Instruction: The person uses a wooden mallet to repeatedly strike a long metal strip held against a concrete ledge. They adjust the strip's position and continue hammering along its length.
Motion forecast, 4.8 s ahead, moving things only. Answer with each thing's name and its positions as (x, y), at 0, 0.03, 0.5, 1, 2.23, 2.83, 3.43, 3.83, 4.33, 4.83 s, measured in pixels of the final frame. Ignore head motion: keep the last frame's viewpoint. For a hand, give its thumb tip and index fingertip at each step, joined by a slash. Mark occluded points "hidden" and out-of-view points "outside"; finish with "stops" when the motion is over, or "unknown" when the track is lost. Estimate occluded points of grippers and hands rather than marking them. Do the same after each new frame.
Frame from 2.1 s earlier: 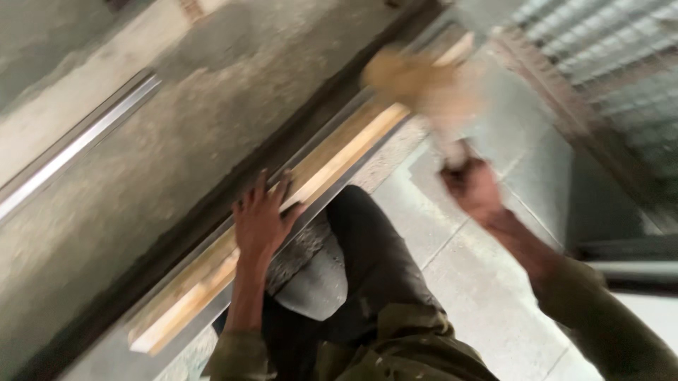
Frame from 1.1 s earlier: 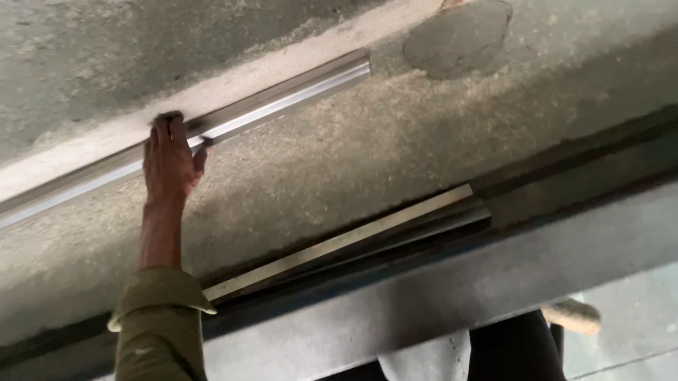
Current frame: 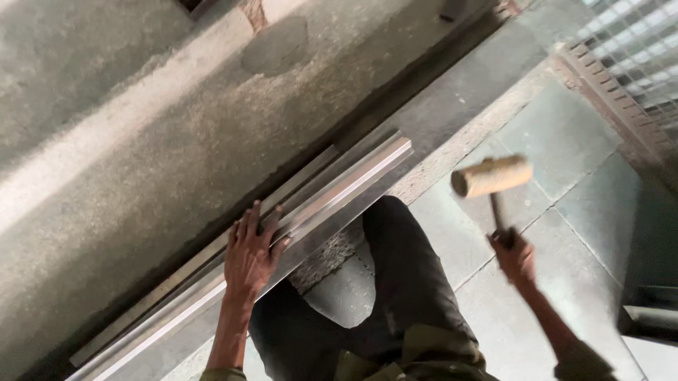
wooden mallet: (493, 178) (501, 171) (440, 110) (443, 104) (326, 78) (380, 232) (198, 213) outside (214, 259) (413, 132)
silver folded metal strip: (244, 259) (246, 260) (239, 272) (240, 286) (202, 302) (209, 349) (192, 344) (221, 321) (230, 302) (192, 277)
left hand: (290, 239)/(278, 210) (290, 239)/(281, 209) (289, 236)/(284, 208) (268, 219)/(260, 216) (217, 226)/(232, 230) (161, 318)/(174, 329) (174, 307)/(189, 322) (212, 300)/(197, 295) (236, 296)/(220, 287) (234, 276)/(220, 265)
right hand: (487, 234)/(494, 236) (494, 227)/(504, 229) (480, 177)/(489, 173) (489, 162)/(501, 160) (384, 180)/(388, 172) (316, 259)/(319, 239) (290, 269)/(294, 250) (173, 371)/(156, 345) (282, 301)/(288, 275) (433, 214)/(440, 206)

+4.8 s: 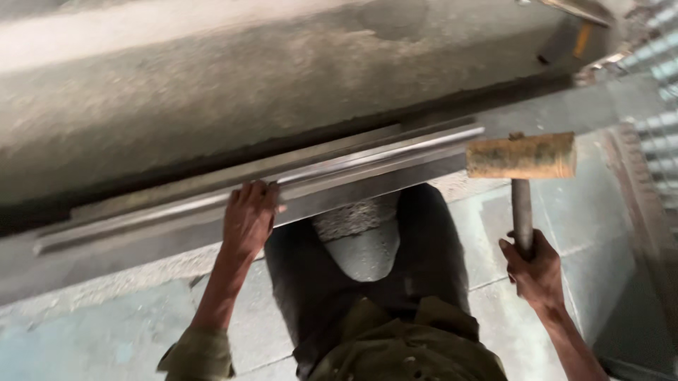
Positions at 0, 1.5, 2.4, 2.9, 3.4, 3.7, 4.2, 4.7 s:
wooden mallet: (520, 158) (508, 113) (501, 111) (419, 133) (397, 152) (423, 107) (441, 137) (415, 134)
silver folded metal strip: (265, 188) (290, 194) (268, 208) (267, 207) (283, 204) (305, 189) (318, 184) (325, 193)
left hand: (283, 208)/(275, 191) (305, 200)/(300, 187) (304, 205)/(300, 189) (312, 207)/(303, 190) (311, 207)/(304, 191) (332, 193)/(330, 180) (299, 206)/(293, 192) (292, 208)/(293, 192)
right hand: (501, 238)/(507, 234) (525, 182)/(534, 183) (484, 181)/(487, 178) (456, 202)/(467, 199) (422, 209)/(426, 196) (450, 195)/(462, 171) (462, 207)/(461, 185) (457, 203)/(455, 186)

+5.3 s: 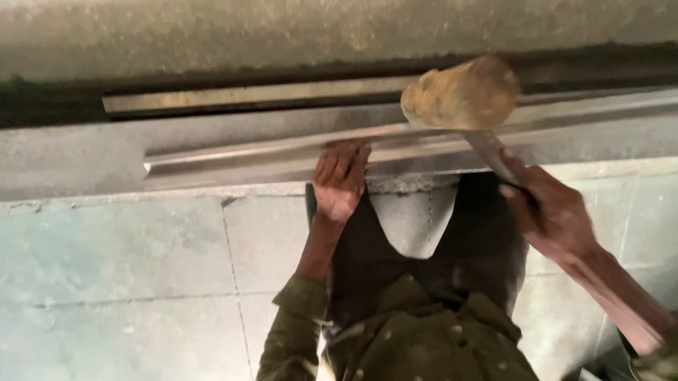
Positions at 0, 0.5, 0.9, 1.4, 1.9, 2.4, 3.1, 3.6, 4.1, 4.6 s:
wooden mallet: (461, 96) (435, 118) (464, 59) (453, 87) (321, 102) (247, 151) (105, 144) (66, 171) (218, 101) (327, 115)
silver folded metal strip: (413, 141) (420, 138) (395, 144) (399, 148) (401, 152) (395, 143) (390, 143) (378, 128) (393, 144) (396, 139)
left hand: (362, 156)/(367, 144) (368, 162)/(371, 146) (408, 161)/(406, 145) (421, 165)/(419, 148) (433, 168)/(429, 152) (440, 166)/(434, 144) (452, 166)/(448, 146) (455, 167)/(449, 144) (444, 165)/(433, 141) (433, 168)/(433, 154)
right hand: (512, 190)/(512, 167) (481, 186)/(473, 161) (511, 181)/(517, 145) (458, 158)/(446, 141) (414, 155)/(397, 139) (356, 162)/(318, 143) (229, 164)/(177, 148) (198, 162)/(145, 157) (313, 161)/(280, 140) (412, 158)/(391, 136)

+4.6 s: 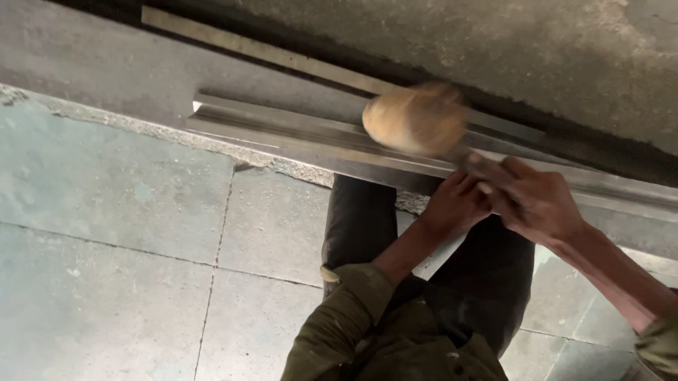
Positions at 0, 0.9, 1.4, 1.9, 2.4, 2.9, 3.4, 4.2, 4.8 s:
wooden mallet: (415, 121) (596, 135) (551, 166) (609, 274) (654, 215) (554, 312) (558, 289) (579, 150) (628, 178)
silver folded metal strip: (461, 164) (459, 159) (454, 150) (478, 156) (472, 154) (487, 144) (466, 157) (474, 152) (466, 153)
left hand: (489, 202)/(496, 189) (458, 123)/(460, 106) (398, 98)/(384, 104) (484, 114)/(469, 111) (505, 117)/(473, 126) (503, 172)/(511, 127) (468, 173)/(484, 161) (475, 173)/(498, 161) (476, 172)/(500, 163)
right hand: (488, 190)/(477, 162) (605, 253)/(606, 237) (557, 265)/(566, 241) (586, 370)/(575, 346) (618, 298)/(645, 280) (526, 350)/(528, 336) (519, 340)/(533, 327) (576, 245)/(604, 220) (606, 264)/(631, 241)

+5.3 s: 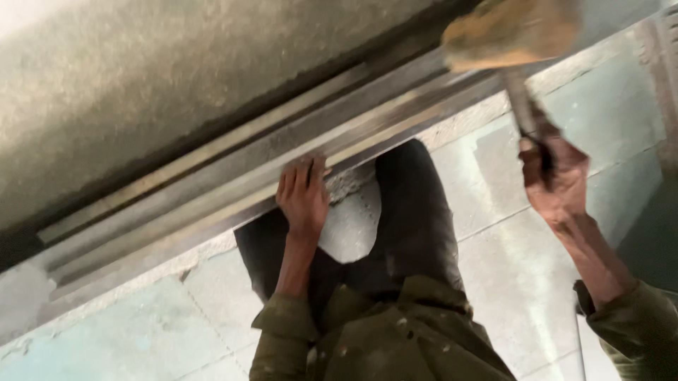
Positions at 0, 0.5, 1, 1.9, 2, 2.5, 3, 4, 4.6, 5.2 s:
wooden mallet: (511, 34) (634, 54) (517, 150) (473, 158) (467, 158) (458, 191) (466, 193) (577, 18) (544, 21) (461, 37)
silver folded metal strip: (291, 169) (272, 169) outside (289, 168) (274, 176) (292, 173) (314, 136) (284, 182) (277, 179) (273, 185)
left hand: (309, 181)/(314, 163) (287, 151)/(290, 140) outside (252, 184)/(233, 170) (276, 167)/(257, 139) (317, 164)/(312, 135) (307, 149)/(294, 131) (305, 178)/(305, 165) (310, 178)/(305, 166) (312, 179)/(305, 168)
right hand: (515, 147)/(513, 125) (581, 162)/(599, 138) (507, 230)/(511, 205) (473, 222)/(478, 202) (472, 224)/(476, 204) (474, 232)/(470, 223) (468, 228)/(463, 222) (559, 84)/(574, 93) (519, 103)/(533, 105) (464, 136)/(479, 136)

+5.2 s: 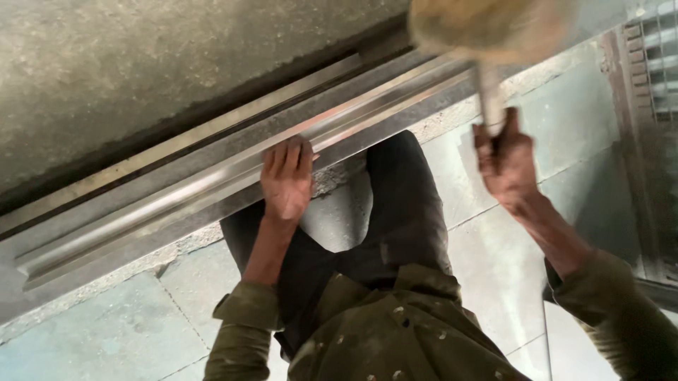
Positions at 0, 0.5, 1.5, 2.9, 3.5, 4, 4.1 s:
wooden mallet: (490, 23) (403, 37) (411, 26) (485, 11) (464, 61) (399, 43) (378, 74)
silver folded metal strip: (270, 159) (267, 157) (278, 151) (316, 134) (333, 122) (329, 121) (325, 121)
left hand: (312, 156)/(306, 144) (303, 157)/(301, 146) (243, 192)/(242, 176) (292, 161)/(296, 148) (257, 187)/(246, 165) (228, 191)/(223, 175) (230, 191)/(227, 176)
right hand: (477, 128)/(491, 130) (438, 149)/(456, 148) (425, 149)/(443, 139) (457, 138)/(469, 137) (447, 163)/(457, 159) (416, 148)/(432, 135) (413, 155)/(431, 141)

